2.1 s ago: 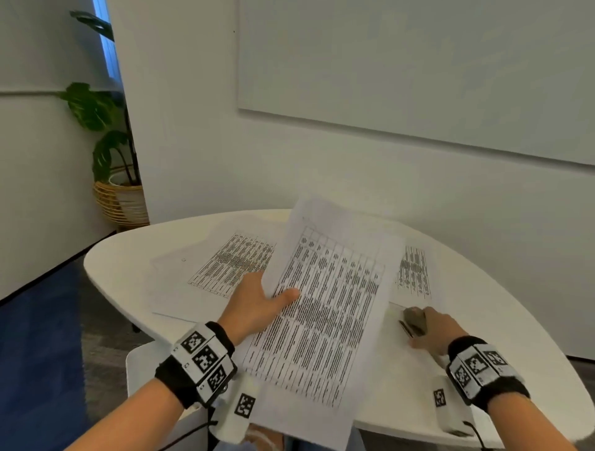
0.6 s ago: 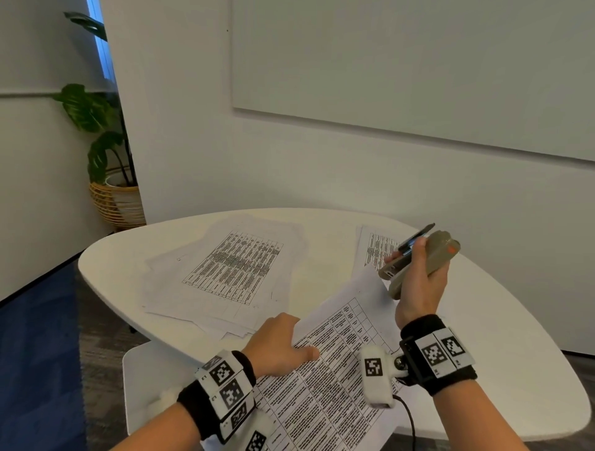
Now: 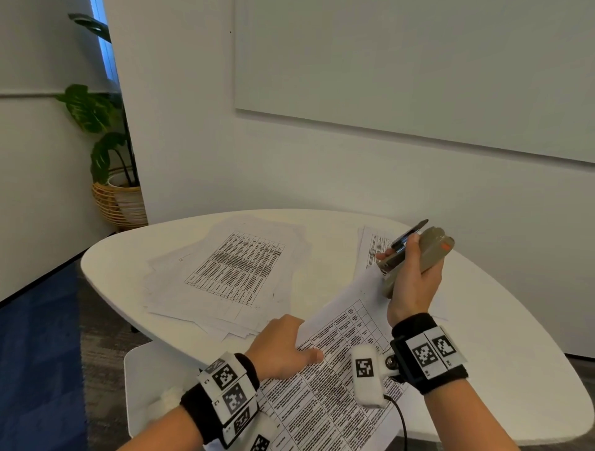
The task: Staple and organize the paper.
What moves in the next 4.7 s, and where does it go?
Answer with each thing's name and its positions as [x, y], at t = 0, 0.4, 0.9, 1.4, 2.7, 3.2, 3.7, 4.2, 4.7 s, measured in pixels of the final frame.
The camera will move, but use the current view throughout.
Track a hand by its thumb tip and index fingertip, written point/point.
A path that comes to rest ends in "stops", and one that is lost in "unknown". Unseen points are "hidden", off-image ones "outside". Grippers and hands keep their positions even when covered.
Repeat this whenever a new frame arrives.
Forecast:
grey-beige stapler: [416, 258] [412, 259] [403, 263] [379, 328] stops
set of printed sheets: [330, 377] [331, 377] [324, 380] [295, 284] [394, 262] stops
left hand: [327, 350]/[313, 330] [328, 350]/[319, 335] [317, 349]/[303, 338] [271, 253]/[271, 249] [207, 288]/[181, 274] [207, 290]/[165, 271] [203, 279]/[159, 271] [203, 291]/[166, 282] [198, 291]/[159, 277]
right hand: [413, 235]/[413, 236] [407, 237]/[404, 240] [390, 247]/[387, 257] [365, 308]/[378, 315] [427, 298]/[426, 298] [351, 311]/[353, 301] [323, 363]/[334, 338] [324, 378]/[330, 354] [337, 382]/[335, 337]

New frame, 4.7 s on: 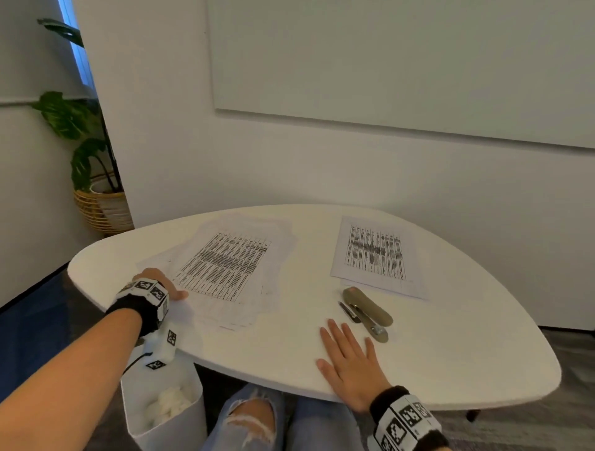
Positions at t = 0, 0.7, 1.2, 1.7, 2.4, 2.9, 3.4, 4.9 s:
grey-beige stapler: [366, 312] [366, 312] [366, 312] [366, 312] [359, 304] [382, 301] [357, 303] [344, 309]
set of printed sheets: [222, 265] [233, 278] [224, 294] [240, 308] [300, 342] [319, 364] [323, 397] [317, 398]
left hand: [188, 289]/[148, 278] [176, 283]/[165, 265] [170, 312]/[160, 314] [229, 332]/[227, 315] [260, 343]/[255, 312] [268, 360]/[278, 326] [293, 340]/[285, 298] [322, 362]/[323, 326]
right hand: [324, 362]/[322, 323] [323, 361]/[322, 325] [323, 361]/[322, 326] [323, 331]/[325, 316] [346, 308]/[347, 303] [388, 302]/[389, 300] [364, 306]/[362, 298] [344, 307]/[348, 301]

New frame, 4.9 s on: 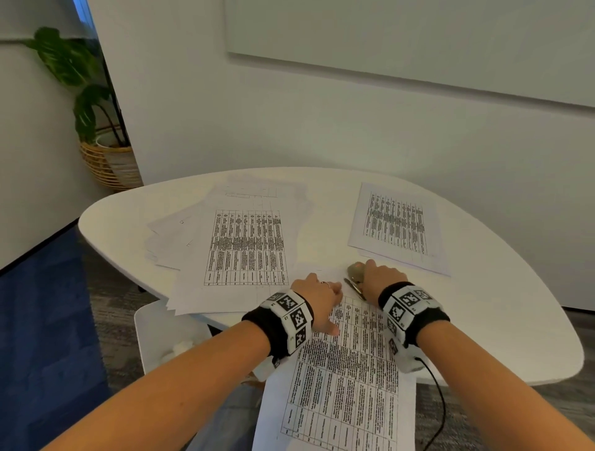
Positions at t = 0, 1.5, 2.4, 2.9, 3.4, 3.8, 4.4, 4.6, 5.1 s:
grey-beige stapler: [361, 279] [333, 276] [323, 262] [333, 270] [326, 262] [325, 262] [322, 256] [330, 254] [331, 267]
set of printed sheets: [342, 372] [344, 371] [343, 366] [344, 365] [344, 354] [344, 355] [342, 347] [345, 346] [336, 339]
left hand: [339, 332]/[340, 296] [320, 321]/[302, 283] [320, 322]/[302, 287] [319, 322]/[306, 280] [319, 321]/[307, 280] [318, 319]/[305, 274] [317, 315]/[305, 271] [317, 316]/[304, 270] [327, 281]/[303, 245]
right hand: [364, 278]/[368, 271] [335, 272]/[340, 267] [321, 260]/[330, 260] [335, 270]/[341, 264] [329, 258]/[331, 251] [323, 261]/[332, 256] [319, 252]/[325, 251] [322, 247]/[333, 251] [328, 267]/[331, 258]

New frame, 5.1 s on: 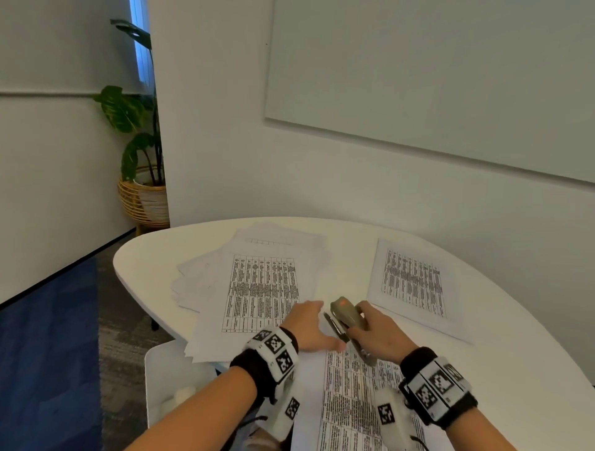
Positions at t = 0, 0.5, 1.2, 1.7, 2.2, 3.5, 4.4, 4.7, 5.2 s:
grey-beige stapler: [351, 326] [340, 336] [380, 350] [383, 350] [382, 356] [458, 270] [432, 272] [453, 266] [448, 271]
set of printed sheets: [358, 409] [360, 406] [360, 406] [360, 406] [365, 416] [364, 277] [370, 275] [368, 277] [367, 285]
left hand: [348, 343]/[324, 301] [331, 355]/[326, 351] [122, 314]/[125, 315] [183, 359]/[186, 370] [327, 412]/[323, 426] [326, 258]/[314, 239] [322, 219]/[300, 181] [300, 207]/[314, 219] [296, 208]/[300, 199]
right hand: [349, 327]/[352, 318] [340, 346]/[330, 321] [380, 352]/[380, 341] [378, 356]/[382, 340] [380, 358]/[392, 353] [412, 276]/[424, 268] [388, 279]/[414, 261] [410, 270]/[428, 259] [407, 276]/[428, 263]

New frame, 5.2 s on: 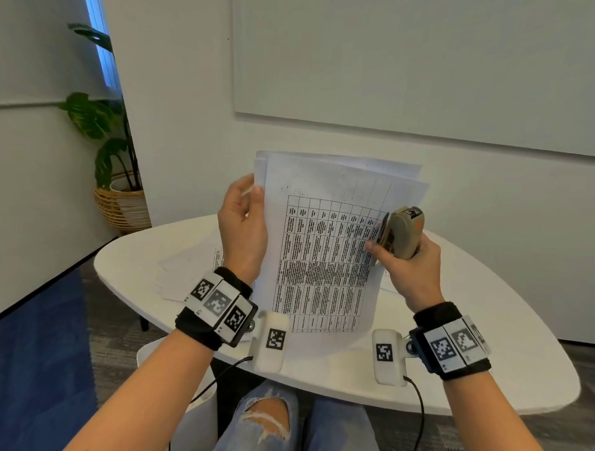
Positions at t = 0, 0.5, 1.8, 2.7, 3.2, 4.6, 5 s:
grey-beige stapler: [402, 232] [401, 232] [400, 244] [494, 203] [471, 202] [397, 294] [376, 316]
set of printed sheets: [329, 251] [328, 254] [352, 243] [339, 234] [351, 297] [307, 242] [328, 209]
left hand: [258, 188]/[260, 178] [254, 178]/[286, 194] [325, 241]/[308, 219] [315, 212]/[293, 193] [339, 265]/[331, 249] [284, 211]/[281, 203] [295, 190]/[294, 191]
right hand: [367, 242]/[384, 227] [365, 241]/[380, 228] [369, 253]/[391, 243] [445, 196]/[470, 194] [454, 183]/[467, 184] [388, 298]/[399, 294] [348, 277]/[362, 246]

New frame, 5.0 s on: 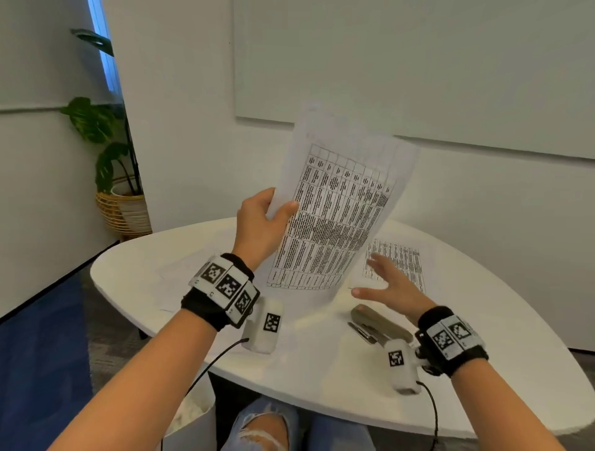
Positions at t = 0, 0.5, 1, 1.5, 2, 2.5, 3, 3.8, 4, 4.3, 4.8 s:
grey-beige stapler: [381, 327] [381, 327] [381, 327] [381, 327] [378, 330] [377, 336] [388, 347] [379, 327] [372, 324] [363, 319] [365, 319]
set of printed sheets: [331, 219] [377, 208] [389, 262] [399, 265] stops
set of printed sheets: [220, 288] [220, 288] [220, 288] [220, 288] [246, 272] [258, 296] [363, 394] [401, 408] [394, 400] [386, 390] [376, 349]
left hand: [297, 199]/[295, 200] [278, 247]/[273, 236] [236, 324]/[226, 299] [237, 324]/[212, 295] [234, 318]/[182, 295] [240, 319]/[230, 296] [303, 383]/[308, 369] [348, 378]/[335, 335] [347, 377]/[342, 329] stops
right hand: [352, 289]/[366, 256] [430, 251]/[422, 253] [439, 298]/[434, 289] [445, 309]/[444, 300] [373, 319]/[375, 319] [376, 326]/[382, 331] [386, 344]/[388, 338] [366, 324]/[377, 315] [366, 324]/[375, 315] [360, 320]/[365, 309] [365, 322]/[363, 305]

